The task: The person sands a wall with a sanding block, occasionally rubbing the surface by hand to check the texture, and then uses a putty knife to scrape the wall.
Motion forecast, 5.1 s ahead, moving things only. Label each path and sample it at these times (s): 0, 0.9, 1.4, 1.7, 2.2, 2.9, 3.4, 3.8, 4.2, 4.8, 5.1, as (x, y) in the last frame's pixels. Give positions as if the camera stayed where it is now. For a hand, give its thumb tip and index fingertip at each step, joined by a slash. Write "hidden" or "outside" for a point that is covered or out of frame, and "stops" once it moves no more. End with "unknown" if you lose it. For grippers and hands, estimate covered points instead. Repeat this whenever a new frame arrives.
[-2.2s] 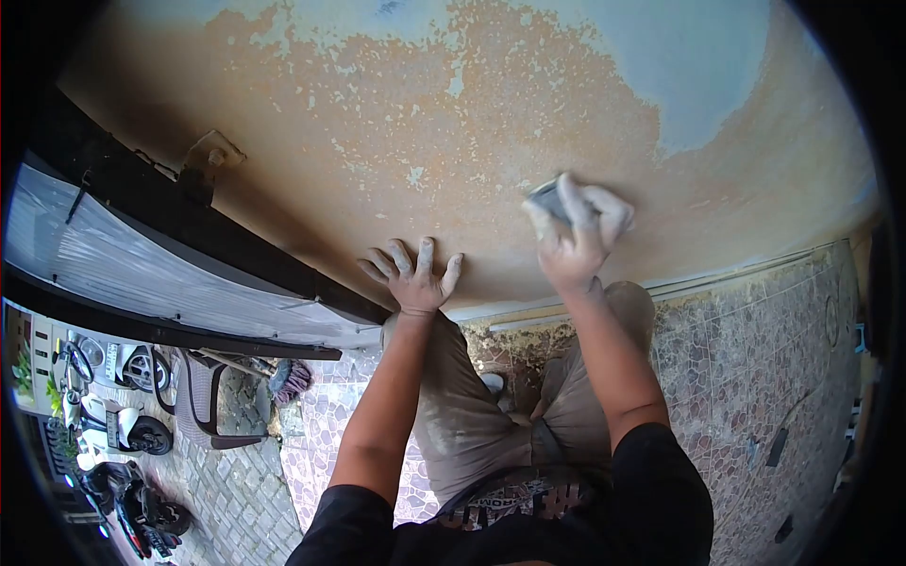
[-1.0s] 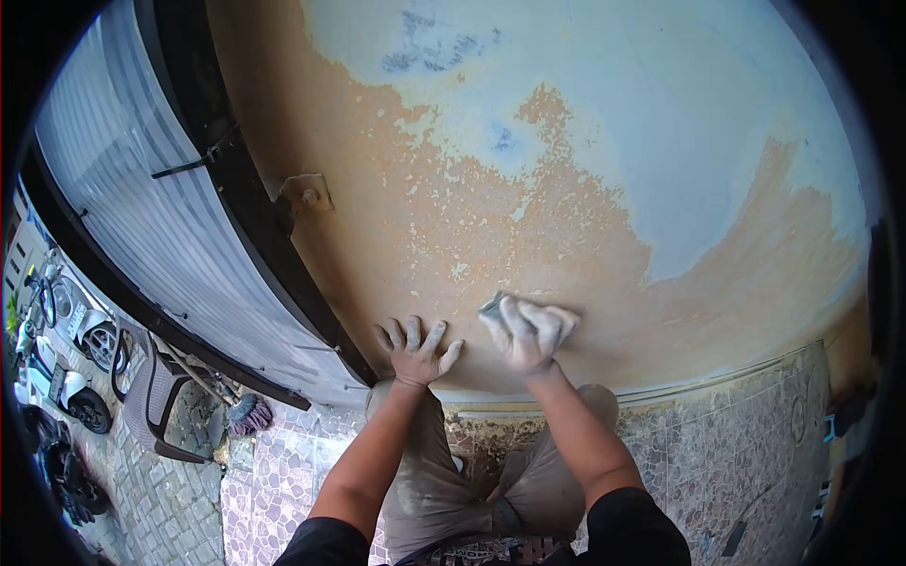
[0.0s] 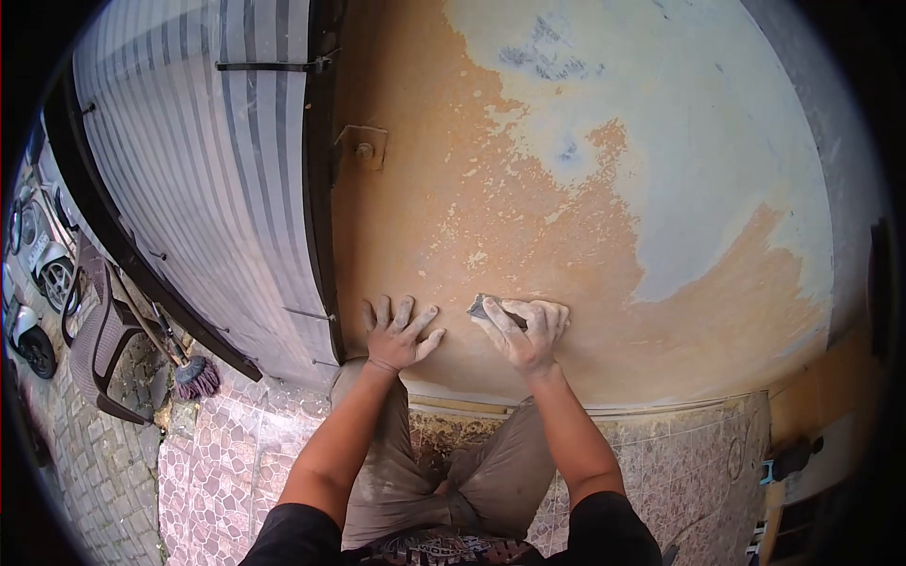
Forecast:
wooden sanding block wrapped in gray sandpaper: (495, 313) (496, 309) (481, 309) (622, 247) (506, 260) (614, 251) (663, 275) (646, 288) (606, 293) (612, 278) (644, 292)
left hand: (439, 332)/(432, 309) (434, 329)/(427, 301) (436, 330)/(424, 307) (437, 331)/(427, 306) (437, 329)/(431, 307) (436, 330)/(427, 307) (433, 329)/(419, 303) (428, 329)/(413, 298) (425, 327)/(408, 296) (494, 218)/(485, 156) (470, 274)/(476, 231)
right hand: (488, 311)/(507, 294) (481, 306)/(501, 294) (476, 303)/(500, 284) (563, 231)/(609, 222) (488, 257)/(514, 238) (586, 242)/(632, 219) (617, 257)/(662, 253) (624, 272)/(669, 270) (588, 285)/(629, 275) (594, 270)/(635, 268) (603, 279)/(647, 277)

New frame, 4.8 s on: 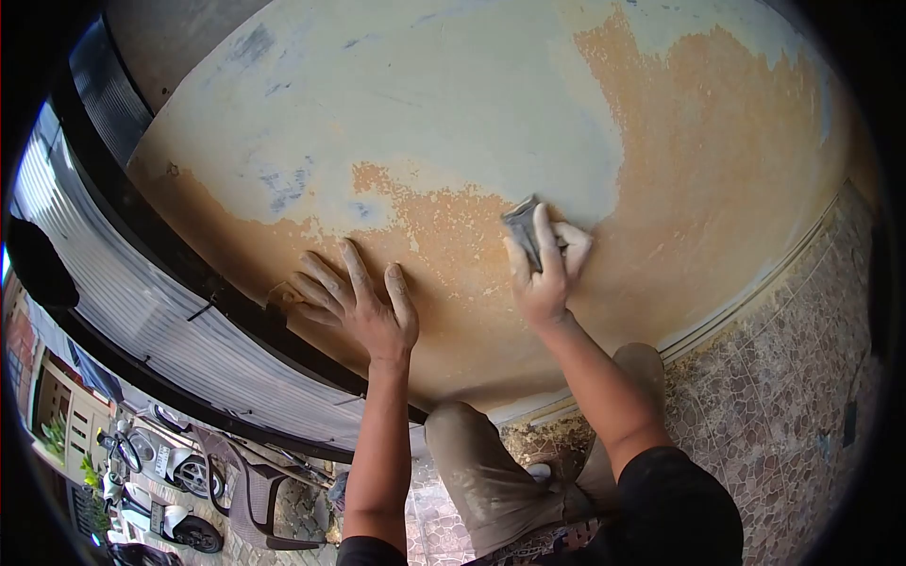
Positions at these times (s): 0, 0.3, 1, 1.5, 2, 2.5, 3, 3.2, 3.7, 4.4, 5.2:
wooden sanding block wrapped in gray sandpaper: (528, 233) (570, 219) (508, 336) (530, 328) (534, 326) (556, 308) (591, 286) (521, 349) (509, 351) (567, 299) (569, 297)
left hand: (394, 271)/(349, 242) (435, 309)/(409, 280) (458, 342)/(392, 291) (455, 351)/(389, 300) (462, 351)/(393, 298) (441, 362)/(394, 309) (441, 361)/(396, 314) (448, 355)/(399, 311) (453, 356)/(396, 312) (457, 358)/(401, 315) (461, 359)/(419, 315)
right hand: (512, 239)/(537, 209) (524, 239)/(557, 206) (507, 341)/(495, 331) (518, 337)/(528, 320) (520, 331)/(531, 312) (540, 311)/(567, 293) (575, 286)/(604, 270) (521, 343)/(525, 334) (500, 352)/(506, 334) (543, 309)/(566, 291) (551, 300)/(576, 281)

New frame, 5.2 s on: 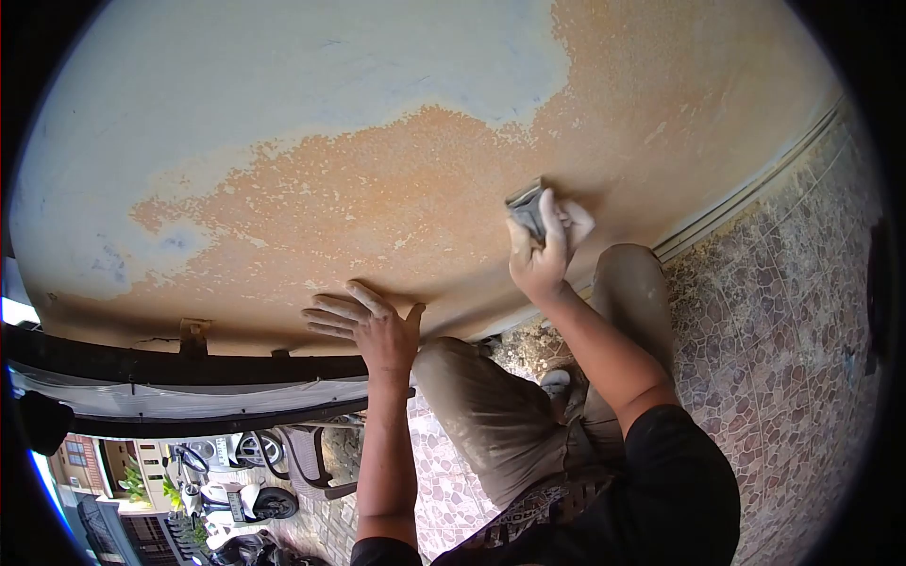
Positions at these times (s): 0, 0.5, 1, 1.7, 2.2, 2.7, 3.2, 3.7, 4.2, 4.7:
wooden sanding block wrapped in gray sandpaper: (532, 212) (481, 276) (466, 271) (422, 245) (426, 284) (460, 274) (461, 231) (552, 198) (544, 204) (492, 272)
left hand: (423, 299)/(345, 277) (424, 300)/(343, 281) (423, 302)/(348, 278) (427, 299)/(358, 266) (438, 302)/(361, 278) (442, 300)/(376, 279) (445, 302)/(385, 281) (449, 314)/(402, 291) (463, 315)/(408, 299) (467, 312)/(415, 299)
right hand: (509, 217)/(537, 190) (466, 284)/(466, 268) (458, 277)/(453, 258) (422, 251)/(414, 228) (430, 288)/(401, 283) (461, 281)/(438, 274) (450, 240)/(456, 208) (531, 203)/(558, 171) (507, 220)/(532, 199) (480, 278)/(475, 270)

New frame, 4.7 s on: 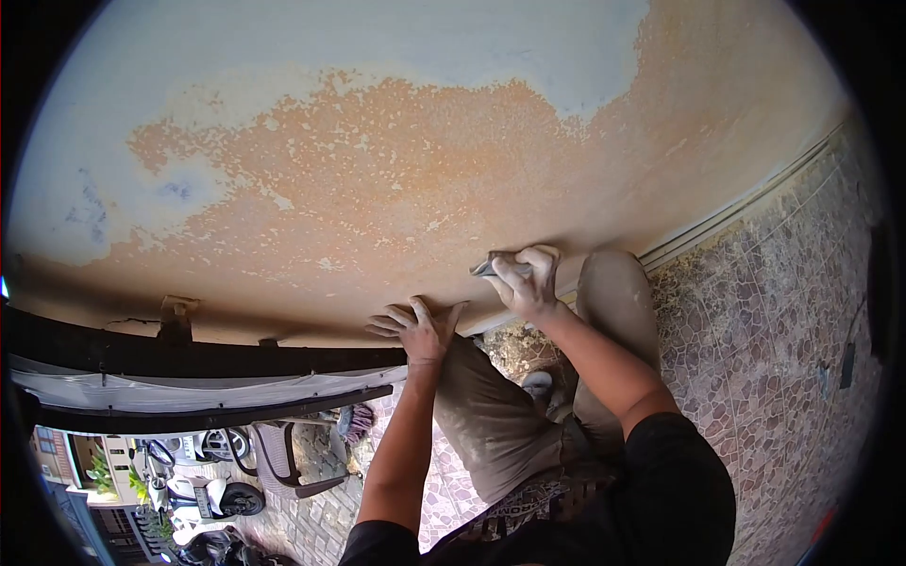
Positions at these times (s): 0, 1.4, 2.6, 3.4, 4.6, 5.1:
wooden sanding block wrapped in gray sandpaper: (503, 267) (460, 287) (467, 283) (490, 243) (532, 165) (453, 216)
right hand: (487, 273)/(489, 263) (460, 293)/(443, 280) (460, 286)/(445, 275) (480, 245)/(496, 223) (493, 165)/(546, 124) (438, 222)/(457, 191)

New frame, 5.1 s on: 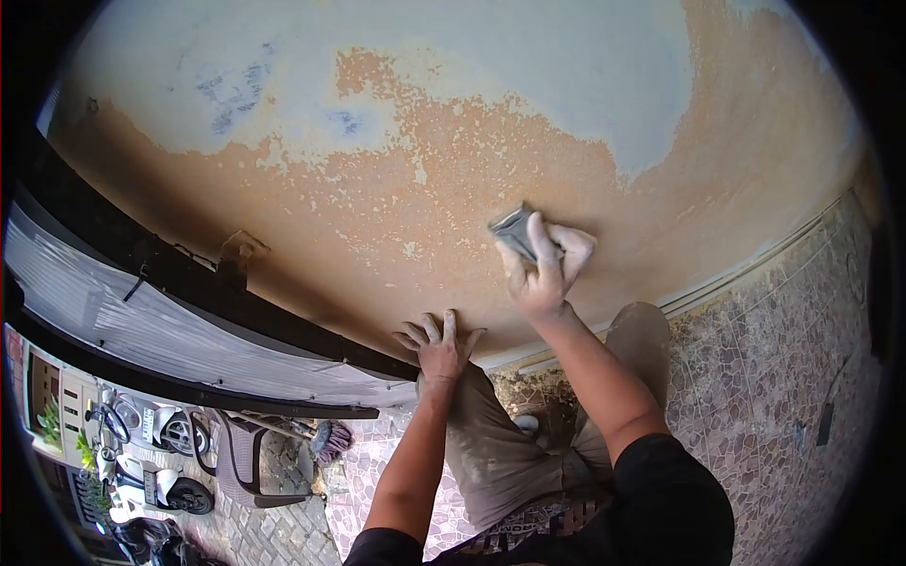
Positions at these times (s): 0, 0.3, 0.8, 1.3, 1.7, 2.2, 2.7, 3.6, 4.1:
wooden sanding block wrapped in gray sandpaper: (521, 235) (585, 192) (535, 202) (476, 256) (456, 238) (464, 298) (502, 302) (595, 245) (669, 222)
right hand: (502, 240)/(533, 214) (522, 206)/(567, 176) (511, 205)/(552, 171) (473, 267)/(482, 237) (451, 255)/(457, 223) (470, 302)/(455, 290) (499, 303)/(501, 282) (574, 240)/(610, 223) (652, 210)/(674, 207)

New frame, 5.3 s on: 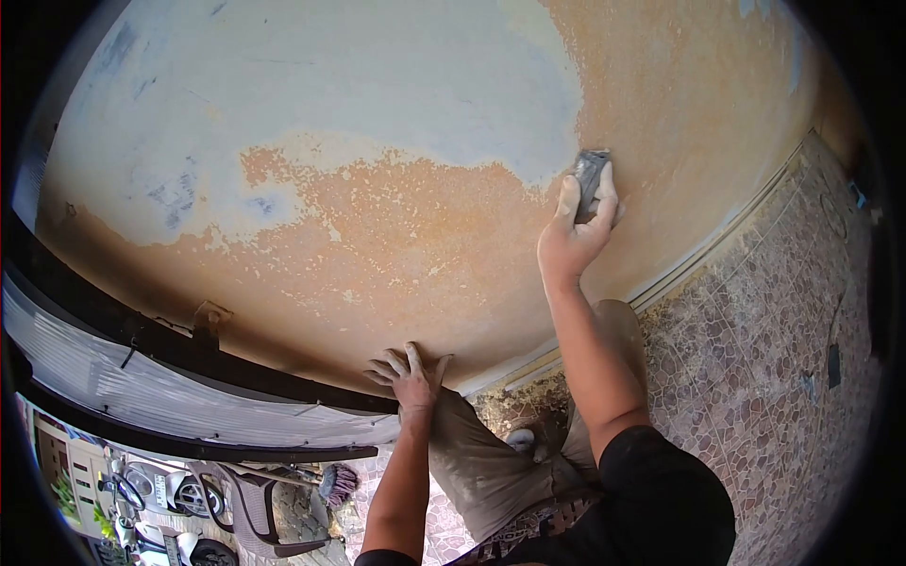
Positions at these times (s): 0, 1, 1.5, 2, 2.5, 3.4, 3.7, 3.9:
wooden sanding block wrapped in gray sandpaper: (587, 185) (503, 263) (500, 373) (490, 391) (503, 376) (547, 363) (538, 346) (545, 321)
left hand: (449, 359)/(408, 342) (447, 359)/(407, 339) (483, 385)/(434, 354) (476, 383)/(456, 359) (477, 374)/(449, 346) (434, 338)/(387, 308) (444, 358)/(412, 337) (444, 360)/(416, 342)
right hand: (561, 181)/(598, 164) (487, 274)/(497, 245) (495, 369)/(486, 356) (491, 368)/(472, 377) (505, 355)/(486, 365) (546, 339)/(537, 351) (542, 319)/(532, 330) (546, 291)/(544, 285)

